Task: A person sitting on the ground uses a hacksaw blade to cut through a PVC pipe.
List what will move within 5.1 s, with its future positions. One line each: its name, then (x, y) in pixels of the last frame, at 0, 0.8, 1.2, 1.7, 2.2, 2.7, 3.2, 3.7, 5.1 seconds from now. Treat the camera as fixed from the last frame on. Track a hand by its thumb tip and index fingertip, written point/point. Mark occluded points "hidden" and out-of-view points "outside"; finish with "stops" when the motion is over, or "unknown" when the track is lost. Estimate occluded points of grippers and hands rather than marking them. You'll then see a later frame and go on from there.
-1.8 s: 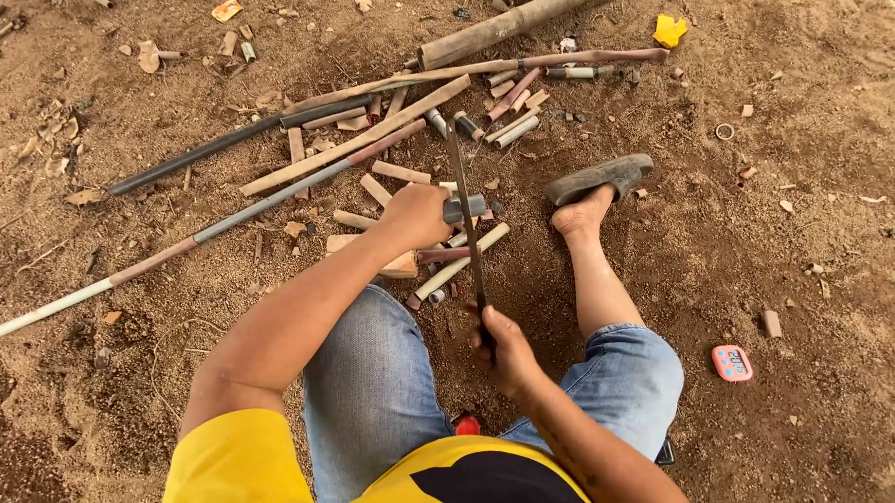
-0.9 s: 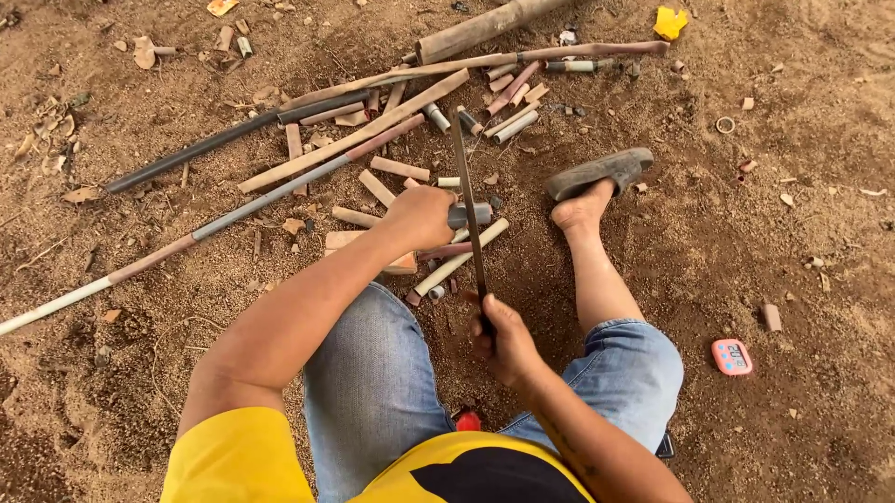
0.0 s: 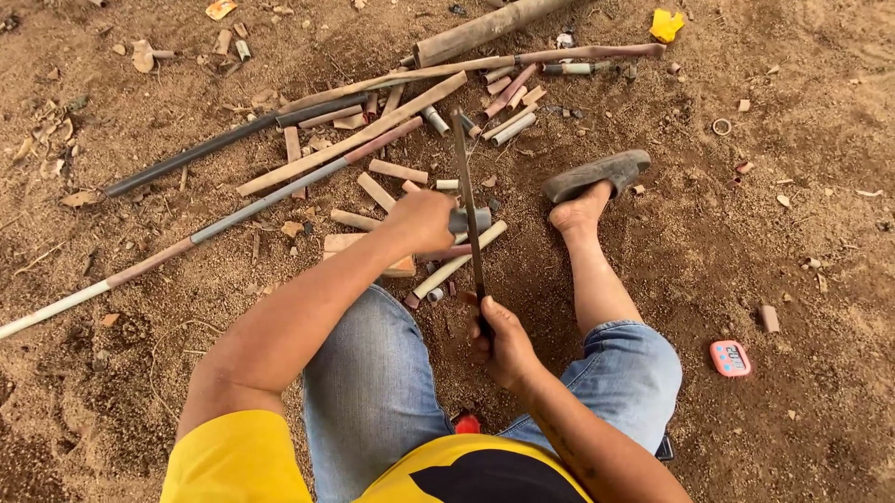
hacksaw blade with black handle: (471, 225) (469, 228) (468, 229) (472, 217) (471, 216) (472, 223) (469, 232) (465, 238) (470, 245)
short gray PVC pipe fitting: (468, 219) (464, 208) (463, 208) (469, 220) (468, 219) (469, 219) (462, 211) (459, 211) (461, 203)
right hand: (487, 295)/(463, 293) (486, 300)/(462, 298) (484, 298)/(458, 300) (489, 289)/(464, 287) (488, 290)/(464, 288) (488, 296)/(462, 294) (484, 300)/(459, 302) (484, 312)/(460, 312) (489, 316)/(465, 315)

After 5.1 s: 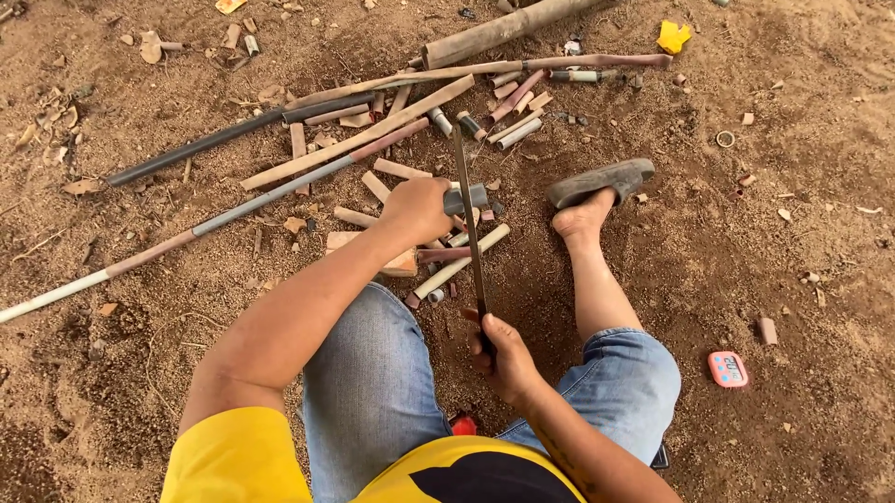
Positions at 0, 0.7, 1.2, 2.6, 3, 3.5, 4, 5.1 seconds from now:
hacksaw blade with black handle: (473, 240) (481, 217) (475, 220) (449, 215) (446, 209) (460, 236) (477, 244) (488, 229)
short gray PVC pipe fitting: (464, 198) (476, 216) (473, 209) (433, 187) (433, 188) (451, 201) (459, 193) (461, 202)
left hand: (443, 219)/(443, 208) (451, 234)/(455, 219) (448, 228)/(451, 217) (420, 203)/(409, 193) (420, 206)/(415, 195) (434, 222)/(432, 199) (446, 216)/(444, 196) (448, 221)/(451, 204)
right hand: (489, 313)/(465, 311) (495, 291)/(470, 291) (491, 295)/(468, 292) (475, 305)/(471, 324) (471, 302)/(472, 323) (482, 316)/(462, 329) (496, 323)/(477, 315) (510, 322)/(500, 302)

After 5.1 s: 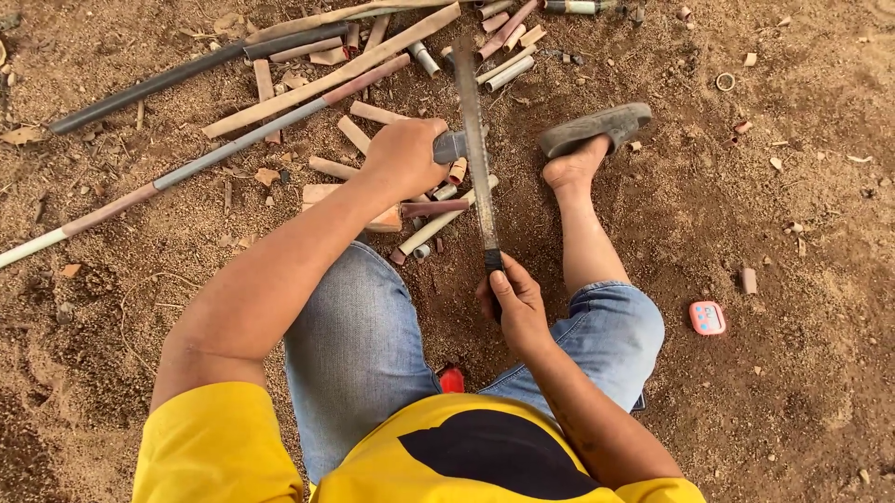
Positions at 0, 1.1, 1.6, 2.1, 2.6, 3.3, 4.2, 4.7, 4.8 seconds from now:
hacksaw blade with black handle: (480, 175) (463, 192) (458, 200) (464, 197) (463, 191) (463, 188) (465, 185) (454, 200) (456, 205)
short gray PVC pipe fitting: (452, 145) (455, 148) (451, 152) (455, 162) (457, 163) (457, 155) (460, 163) (450, 153) (452, 156)
left hand: (437, 166)/(441, 147) (438, 168)/(432, 151) (427, 166)/(429, 154) (429, 178)/(431, 163) (428, 176)/(432, 163) (436, 173)/(431, 159) (431, 176)/(437, 165) (424, 167)/(425, 159) (424, 170)/(423, 162)
right hand: (499, 273)/(490, 252) (482, 280)/(462, 272) (478, 286)/(456, 279) (482, 277)/(458, 273) (481, 271)/(458, 269) (478, 268)/(455, 263) (478, 265)/(453, 261) (465, 280)/(441, 277) (470, 281)/(444, 279)

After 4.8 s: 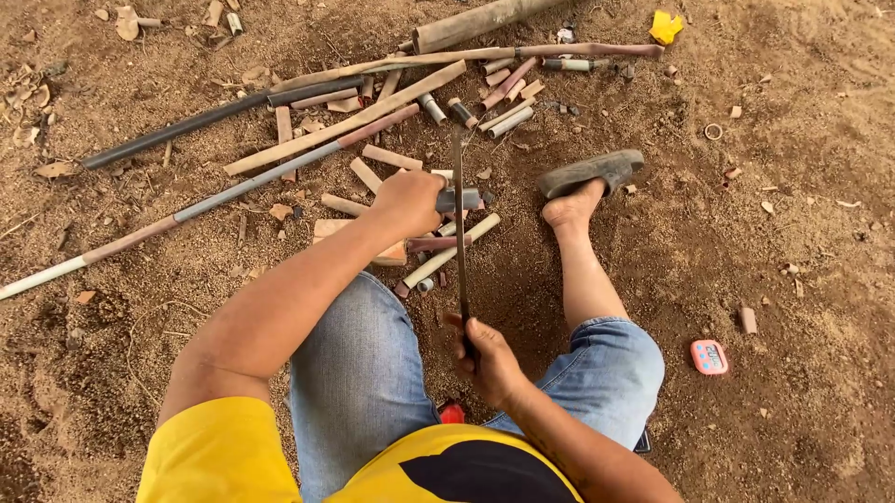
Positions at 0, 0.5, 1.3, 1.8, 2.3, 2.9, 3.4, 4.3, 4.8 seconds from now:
hacksaw blade with black handle: (460, 245) (465, 240) (458, 256) (468, 249) (462, 243) (460, 263) (462, 260) (466, 248) (468, 234)
left hand: (430, 212)/(430, 205) (431, 222)/(434, 213) (430, 202)/(437, 195) (439, 211)/(443, 188) (430, 209)/(432, 200) (430, 213)/(436, 206) (430, 215)/(434, 204) (423, 219)/(433, 212) (426, 218)/(430, 216)
right hand: (474, 317)/(449, 315) (474, 309)/(448, 313) (458, 342)/(435, 330) (479, 318)/(454, 307) (480, 310)/(462, 320) (465, 337)/(440, 357) (472, 328)/(444, 347) (482, 315)/(450, 339) (486, 302)/(454, 324)

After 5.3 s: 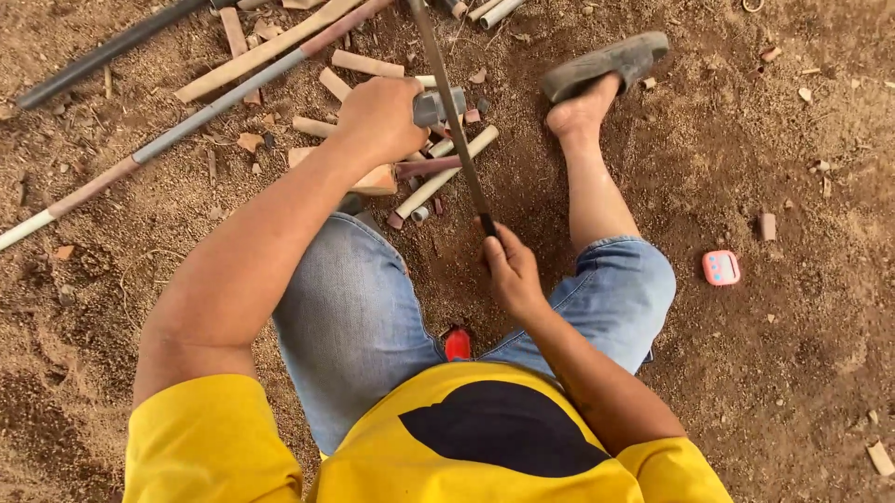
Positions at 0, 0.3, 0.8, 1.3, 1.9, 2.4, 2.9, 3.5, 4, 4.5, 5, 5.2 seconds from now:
hacksaw blade with black handle: (456, 129) (455, 134) (441, 139) (421, 113) (442, 146) (450, 126) (456, 125) (456, 150) (461, 146) (463, 141) (466, 138) (459, 166)
short gray PVC pipe fitting: (438, 106) (434, 104) (407, 113) (389, 82) (423, 112) (444, 131) (450, 135) (443, 113) (452, 128) (456, 143) (457, 135) (447, 116)
left hand: (407, 132)/(407, 120) (410, 134)/(406, 116) (401, 141)/(385, 103) (393, 135)/(379, 112) (406, 136)/(402, 116) (418, 151)/(421, 128) (426, 155)/(426, 133) (423, 141)/(418, 116) (429, 147)/(426, 124) (428, 164)/(429, 146) (427, 158)/(429, 138) (421, 143)/(419, 123)
right hand: (487, 244)/(476, 222) (488, 245)/(486, 200) (480, 249)/(475, 188) (472, 264)/(480, 203) (463, 267)/(477, 203) (464, 252)/(490, 183) (465, 251)/(490, 182) (448, 277)/(478, 206) (453, 276)/(485, 207) (460, 263)/(490, 197) (460, 265)/(492, 194) (446, 293)/(476, 222)

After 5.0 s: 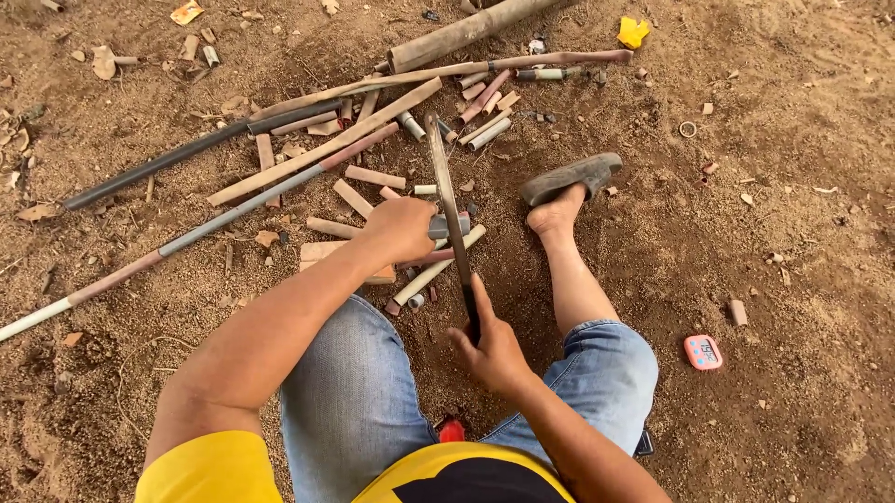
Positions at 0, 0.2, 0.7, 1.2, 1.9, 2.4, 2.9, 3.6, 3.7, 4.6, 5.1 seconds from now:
hacksaw blade with black handle: (454, 226) (449, 248) (455, 247) (444, 272) (455, 246) (441, 279) (442, 244) (438, 269) (444, 261) (448, 266) (451, 256)
short gray PVC pipe fitting: (447, 225) (439, 210) (446, 215) (443, 209) (446, 217) (435, 202) (432, 211) (419, 194) (434, 216) (439, 204) (440, 207)
left hand: (423, 243)/(424, 228) (418, 230)/(416, 215) (419, 232)/(416, 221) (412, 229)/(408, 230) (417, 233)/(417, 231) (418, 223)/(411, 214) (416, 227)/(412, 217) (406, 217)/(400, 213) (408, 234)/(410, 228) (419, 226)/(419, 215) (416, 226)/(414, 221)
right hand: (451, 334)/(477, 271) (438, 360)/(464, 295) (452, 343)/(475, 287) (462, 342)/(432, 343) (474, 313)/(441, 318) (453, 340)/(423, 349) (465, 312)/(431, 319) (462, 336)/(432, 344) (467, 322)/(436, 329) (462, 332)/(432, 342) (466, 320)/(438, 337)

